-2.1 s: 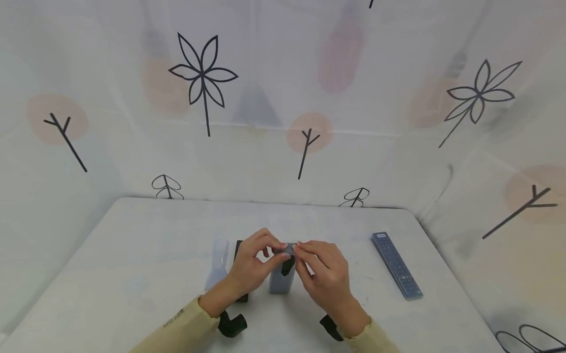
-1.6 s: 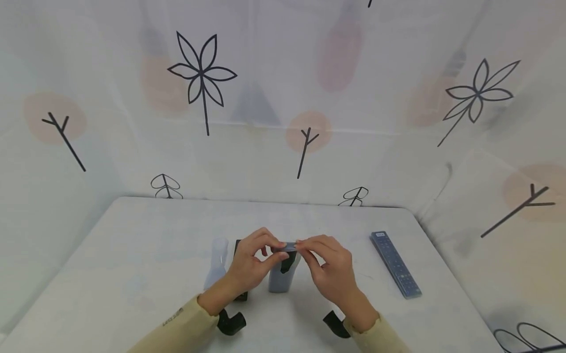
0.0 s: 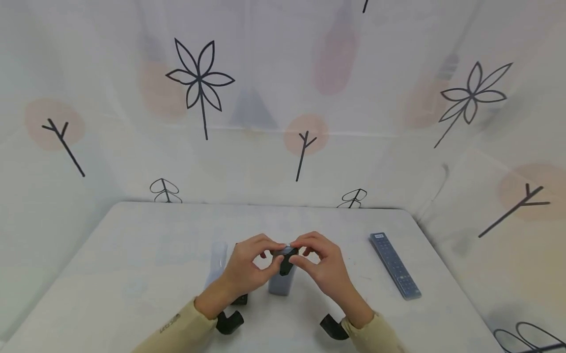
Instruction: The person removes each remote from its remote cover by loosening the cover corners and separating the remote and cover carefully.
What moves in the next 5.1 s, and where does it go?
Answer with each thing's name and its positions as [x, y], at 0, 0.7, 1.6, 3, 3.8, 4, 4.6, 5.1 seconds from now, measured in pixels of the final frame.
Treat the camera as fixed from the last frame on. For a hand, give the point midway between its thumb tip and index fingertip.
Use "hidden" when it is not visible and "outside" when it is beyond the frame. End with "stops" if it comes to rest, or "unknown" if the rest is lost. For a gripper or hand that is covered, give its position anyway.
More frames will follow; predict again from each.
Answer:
left hand: [291, 254] [284, 251] [284, 247] [279, 255] [279, 262] [278, 266] [276, 274] [276, 279]
right hand: [299, 253] [295, 254] [296, 253] [304, 259] [306, 266] [304, 267] [301, 277] [300, 281]

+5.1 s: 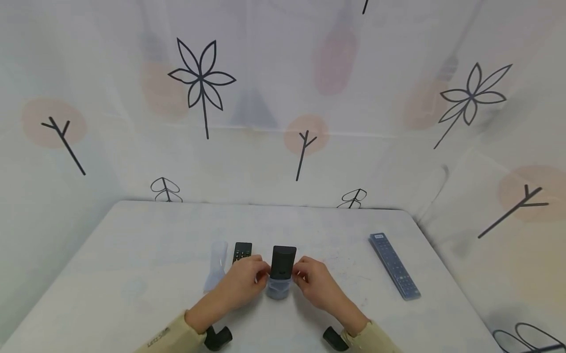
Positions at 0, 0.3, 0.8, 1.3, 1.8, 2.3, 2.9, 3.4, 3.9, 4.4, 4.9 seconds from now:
left hand: [276, 278] [275, 280] [275, 281] [274, 281] [272, 280] [276, 280] [276, 280] [278, 273] [279, 264] stops
right hand: [300, 280] [300, 281] [301, 284] [299, 283] [300, 276] [301, 255] [297, 252] [301, 254] [301, 255] stops

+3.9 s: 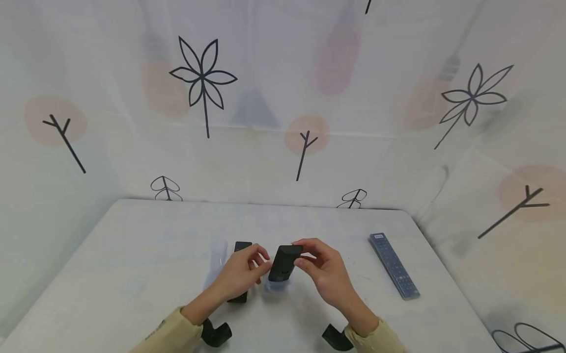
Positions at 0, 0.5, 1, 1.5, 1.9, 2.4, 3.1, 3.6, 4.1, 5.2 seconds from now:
long black remote control: [283, 266] [283, 267] [283, 269] [288, 266] [291, 261] [292, 257] [287, 253] [290, 258] stops
translucent silicone remote cover: [276, 285] [274, 285] [271, 283] [269, 277] [268, 272] [266, 259] [260, 252] [263, 253] stops
left hand: [279, 264] [281, 261] [281, 262] [277, 259] [275, 256] [270, 251] [266, 247] [272, 251] [277, 258] [276, 256]
right hand: [302, 255] [302, 257] [302, 259] [309, 254] [315, 248] [317, 246] [320, 248] [323, 252] [319, 258] [315, 261]

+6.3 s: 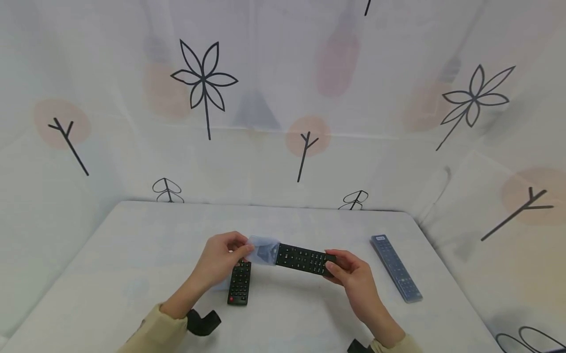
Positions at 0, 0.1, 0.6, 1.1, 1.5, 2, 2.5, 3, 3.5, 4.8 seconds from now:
long black remote control: [296, 258] [297, 258] [299, 259] [302, 261] [304, 262] [318, 262] [318, 265] [315, 269] [315, 279] [310, 279]
translucent silicone remote cover: [263, 251] [263, 251] [262, 252] [260, 253] [258, 252] [236, 243] [247, 244] [250, 258] [261, 267] [264, 267]
left hand: [259, 250] [258, 249] [256, 251] [253, 250] [251, 250] [233, 242] [241, 243] [251, 245] [265, 252] [272, 252]
right hand: [334, 259] [335, 260] [337, 261] [339, 262] [343, 263] [357, 265] [357, 266] [353, 267] [353, 268] [346, 260]

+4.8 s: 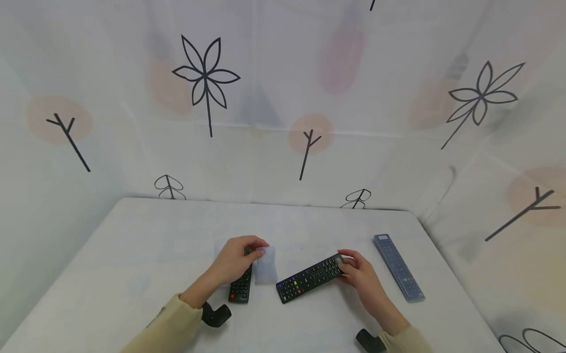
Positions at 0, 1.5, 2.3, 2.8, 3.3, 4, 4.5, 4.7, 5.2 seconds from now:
long black remote control: [311, 277] [302, 281] [295, 277] [290, 276] [285, 275] stops
right hand: [348, 259] [333, 255] [320, 248] [312, 245] [306, 246] [298, 248] [297, 247] [297, 247] [309, 248]

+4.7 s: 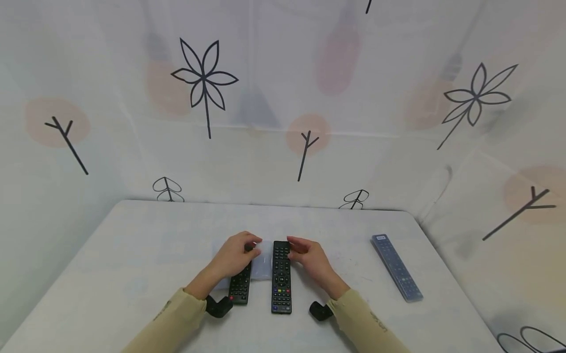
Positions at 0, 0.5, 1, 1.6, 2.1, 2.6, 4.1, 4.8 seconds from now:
remote in bluish cover: [396, 268] [396, 268] [396, 268] [396, 268] [392, 265] [392, 266] [393, 266] [378, 262]
right hand: [296, 248] [308, 248] [334, 249] [373, 251] [402, 257] [408, 264] [407, 266] [392, 264]

